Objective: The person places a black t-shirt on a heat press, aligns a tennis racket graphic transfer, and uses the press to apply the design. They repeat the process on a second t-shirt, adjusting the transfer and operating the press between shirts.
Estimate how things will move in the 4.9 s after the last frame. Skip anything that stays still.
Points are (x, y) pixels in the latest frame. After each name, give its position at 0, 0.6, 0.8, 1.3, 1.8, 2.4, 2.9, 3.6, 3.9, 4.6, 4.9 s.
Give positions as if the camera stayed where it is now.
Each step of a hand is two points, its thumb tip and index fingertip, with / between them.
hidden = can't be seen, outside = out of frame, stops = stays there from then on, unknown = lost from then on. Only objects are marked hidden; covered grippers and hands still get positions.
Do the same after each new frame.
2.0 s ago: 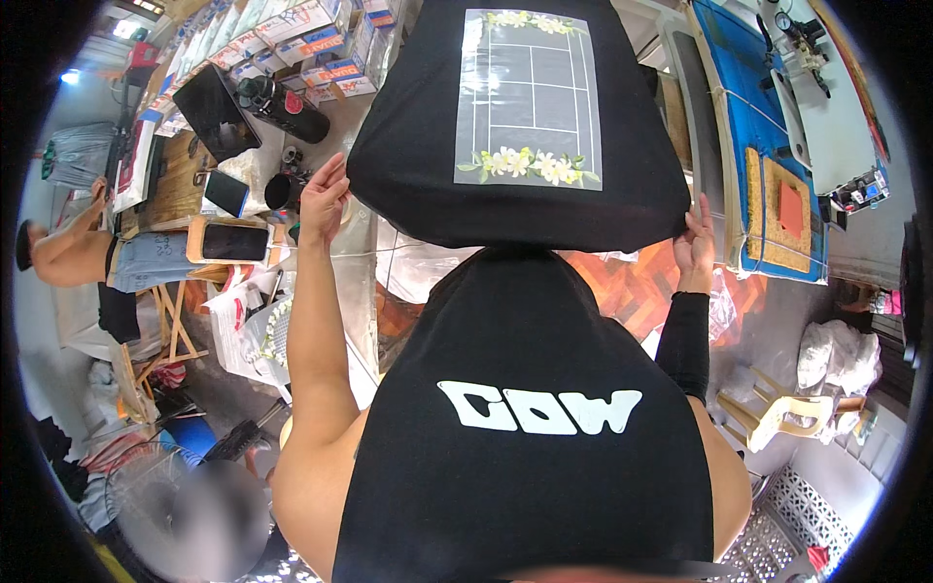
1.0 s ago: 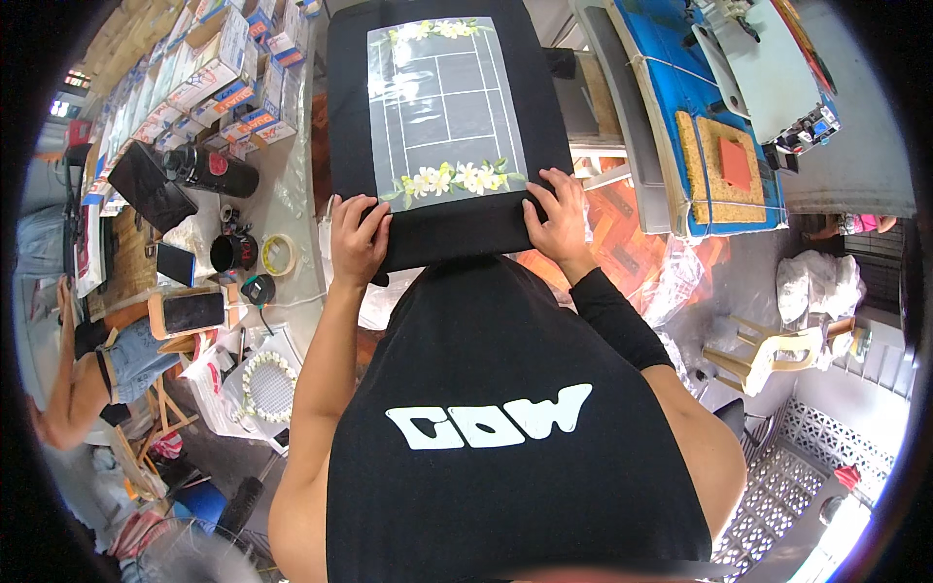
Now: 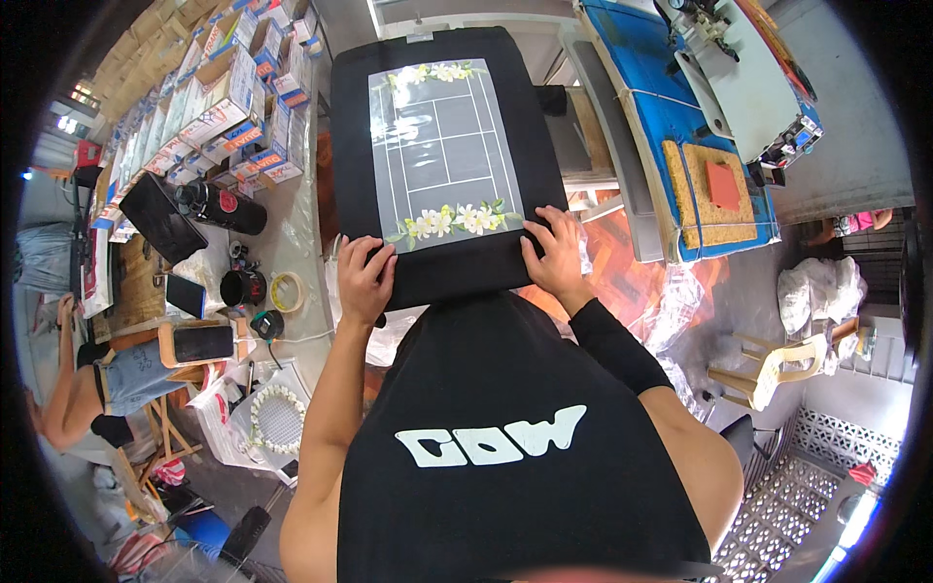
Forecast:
blue sliding heat press head: (697, 124) (697, 124) (697, 124) (697, 124) (697, 124) (697, 124) (697, 124) (697, 124) (690, 114) (622, 108) (543, 122)
left hand: (392, 257)/(391, 247) (349, 224)/(366, 225) (311, 254)/(322, 246) (286, 278)/(293, 266) (316, 167)/(358, 172) (272, 156)/(287, 146) (271, 145)/(286, 129) (385, 239)/(384, 227) (390, 238)/(385, 228) (384, 217)/(375, 216) (338, 297)/(333, 296)
right hand: (527, 240)/(529, 223) (565, 194)/(551, 197) (600, 206)/(591, 202) (618, 215)/(612, 212) (560, 116)/(528, 132) (606, 89)/(585, 82) (602, 80)/(576, 70) (591, 179)/(590, 170) (756, 157)/(758, 173) (661, 149)/(676, 149) (560, 161)/(656, 91)

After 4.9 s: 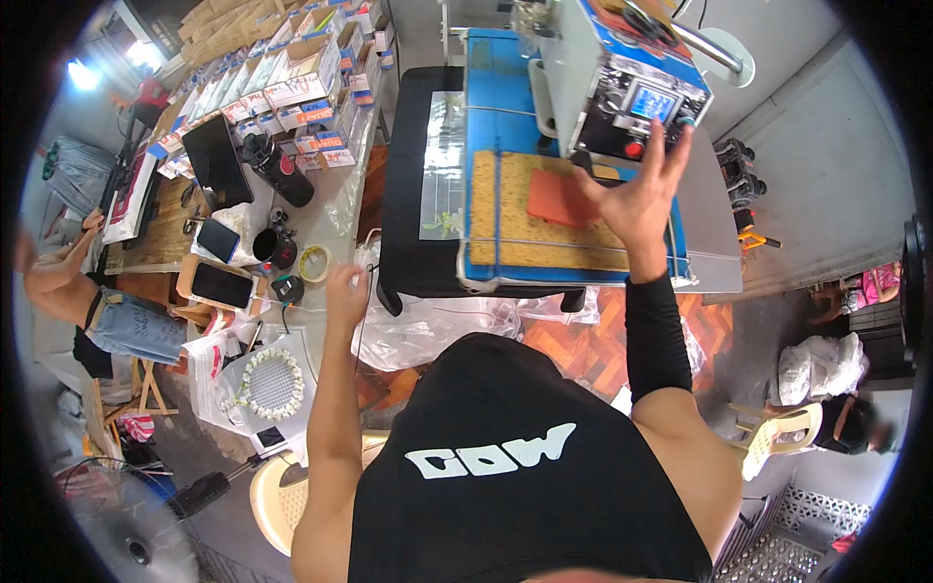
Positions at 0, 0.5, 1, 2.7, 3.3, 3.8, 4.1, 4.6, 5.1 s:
blue sliding heat press head: (571, 146) (492, 137) (477, 166) hidden (489, 176) stops
black t-shirt with racket print: hidden hidden outside outside outside outside outside (487, 549) (502, 497)
clear transfer backing film: hidden hidden outside outside (326, 455) (522, 338) (543, 320) hidden hidden
left hand: (364, 273)/(360, 272) (367, 378)/(366, 378) (441, 461)/(441, 465) outside outside outside outside outside (496, 558)/(480, 553)
right hand: (581, 169)/(656, 116) (483, 158)/(537, 85) (508, 166)/(538, 122) outside (368, 395)/(358, 393) (574, 325)/(568, 323) (549, 307)/(557, 303) (487, 365)/(481, 353) (495, 435)/(484, 435)

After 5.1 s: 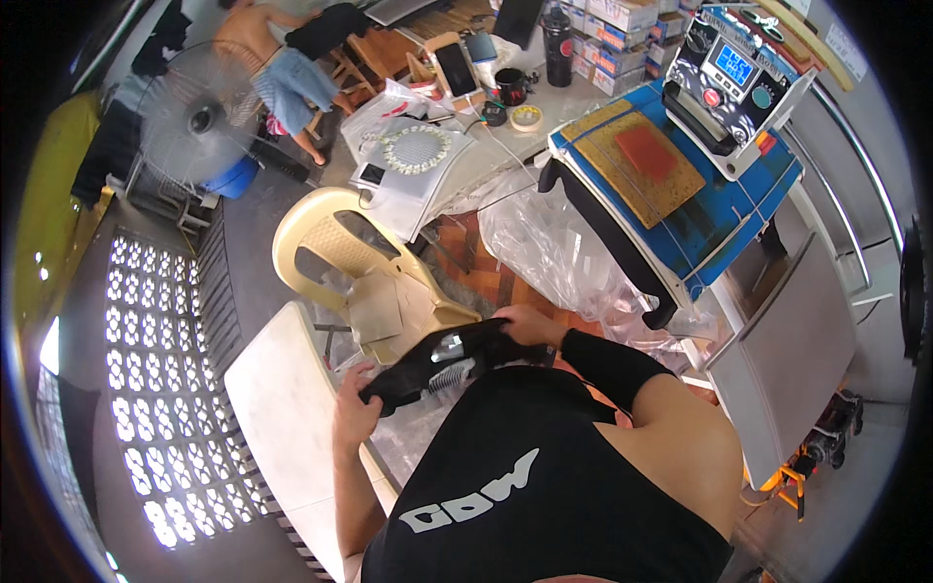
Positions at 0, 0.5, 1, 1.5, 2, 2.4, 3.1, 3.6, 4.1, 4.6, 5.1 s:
blue sliding heat press head: (685, 146) (685, 146) (685, 146) (685, 146) (685, 146) (685, 146) (685, 146) (685, 146) (685, 146) (685, 146) (730, 134)
black t-shirt with racket print: (445, 364) (486, 437) (581, 478) (790, 489) (848, 372) (807, 344) (798, 360) (876, 360) (832, 371) (800, 372) (809, 377)
left hand: (376, 392)/(375, 372) (409, 439)/(413, 425) (477, 412)/(481, 403) (690, 351)/(703, 337) (842, 181)/(834, 172) (821, 199)/(816, 188) (678, 329)/(675, 337) (802, 215)/(805, 220) (730, 285)/(727, 289) (680, 311)/(678, 311) (710, 109)/(683, 95)
right hand: (499, 334)/(492, 328) (600, 384)/(599, 372) (707, 453)/(716, 449) (794, 518)/(798, 513) unknown

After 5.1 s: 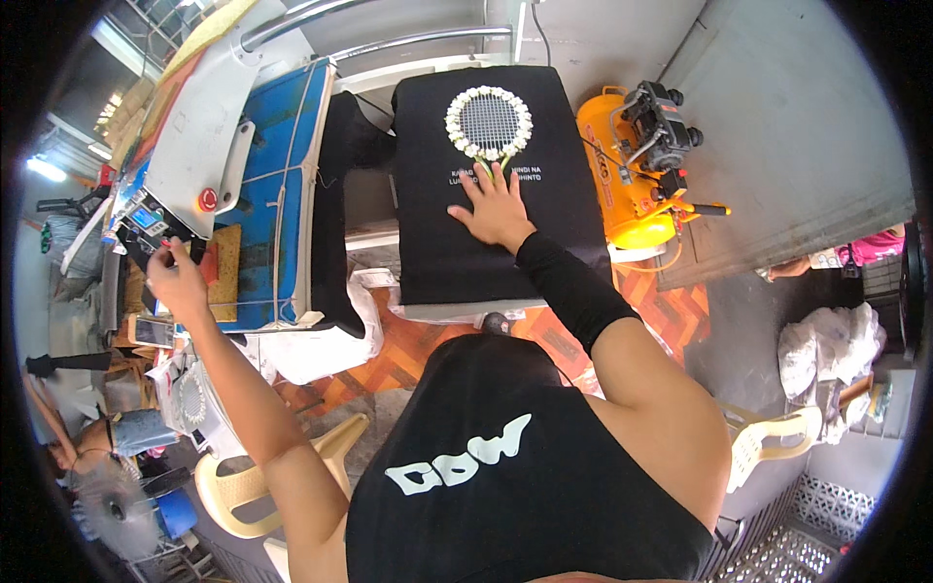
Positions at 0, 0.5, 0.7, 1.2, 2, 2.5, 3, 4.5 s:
black t-shirt with tennis court transfer: (335, 204) (335, 204) (335, 204) (335, 204) (335, 204) (335, 204) (275, 232) outside
blue sliding heat press head: (233, 187) (223, 192) (230, 190) (328, 179) (492, 148) (463, 140) stops
black t-shirt with racket print: (499, 189) (388, 188) stops
left hand: (177, 240)/(172, 248) (209, 242)/(174, 257) (217, 247)/(180, 258) (273, 274)/(240, 262) (318, 420)/(319, 419) (268, 359)/(280, 358) (260, 335)/(258, 340) outside
right hand: (458, 206)/(471, 171) (514, 271)/(516, 263) (514, 273)/(515, 266) (421, 252)/(415, 239) (514, 114)/(582, 92) (412, 187)/(420, 176) (350, 302)/(359, 299) (290, 541)/(283, 532)

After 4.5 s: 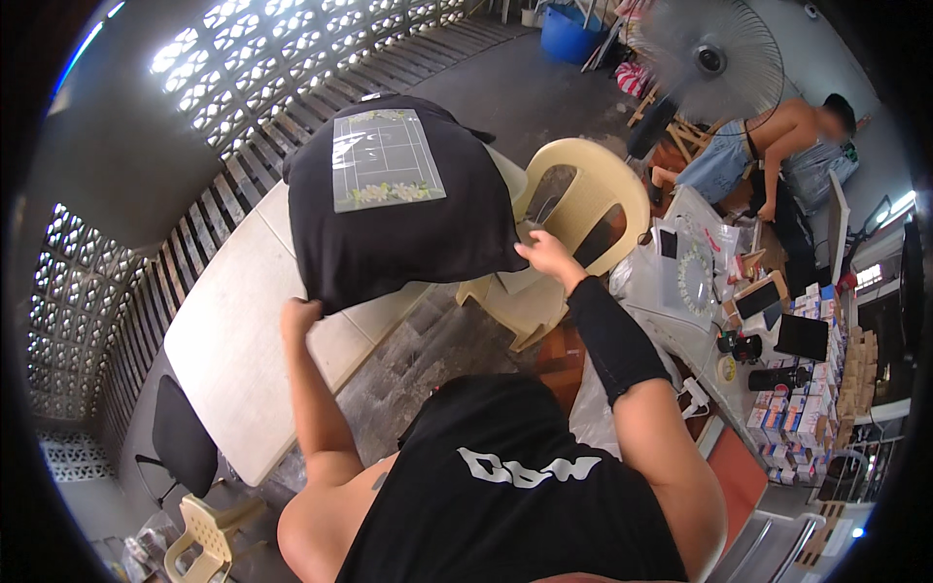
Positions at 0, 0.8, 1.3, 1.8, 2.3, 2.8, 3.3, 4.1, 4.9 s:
racket graphic transfer sheet: (685, 280) (685, 280) (687, 282) (706, 247) (704, 261) (725, 247) (695, 265) (688, 278) (688, 278)
plain black t-shirt: hidden hidden hidden (684, 289) (714, 314) (730, 413) (690, 470) (662, 484) (678, 508)
left hand: (318, 307)/(308, 305) (559, 338)/(560, 336) (666, 324)/(681, 306) (693, 248)/(695, 245) (692, 262)/(695, 261) (739, 193)/(738, 191) (673, 294)/(678, 289) (678, 468)/(682, 485) (713, 412)/(733, 414)
right hand: (519, 244)/(529, 235) (523, 517)/(518, 519) (609, 469)/(606, 468) (680, 321)/(672, 327) (732, 336)/(730, 336) (736, 464)/(738, 448) (687, 506)/(687, 499) (647, 492)/(662, 498) outside

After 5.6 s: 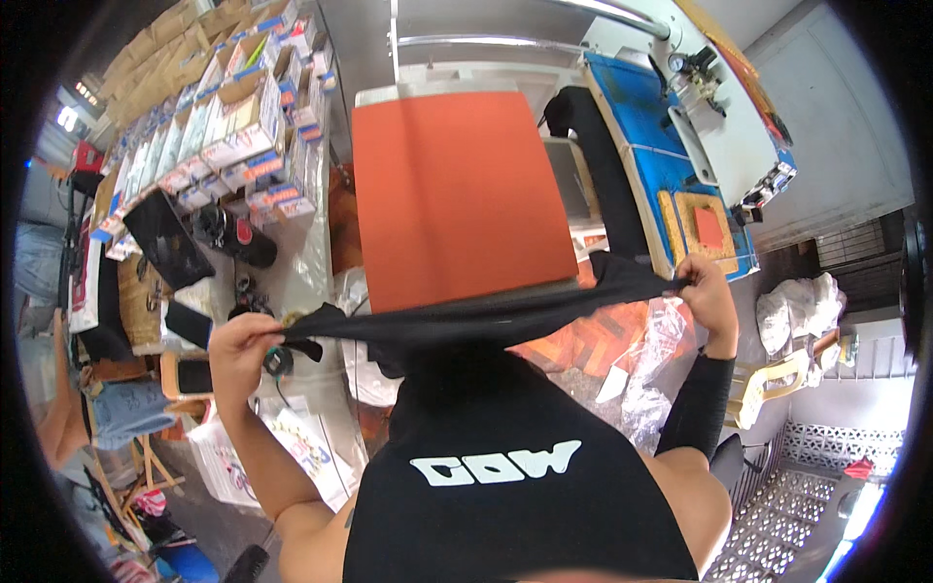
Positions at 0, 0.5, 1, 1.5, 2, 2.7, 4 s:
plain black t-shirt: (474, 321) (480, 219) (461, 240) (466, 248) (452, 264) (466, 255) (484, 246)
small red silicone pad: (709, 227) (709, 227) (709, 227) (709, 227) (709, 227) (707, 226) (568, 236)
left hand: (275, 344)/(275, 329) (244, 179)/(243, 177) (347, 280)/(380, 292) (321, 296)/(328, 289) (350, 317)/(353, 317) (382, 285)/(371, 283) (466, 276)/(459, 252)
right hand: (674, 295)/(682, 283) (677, 144)/(672, 143) (562, 247)/(549, 256) (603, 252)/(590, 249) (591, 276)/(594, 268) (698, 226)/(699, 225) (598, 251)/(608, 244)

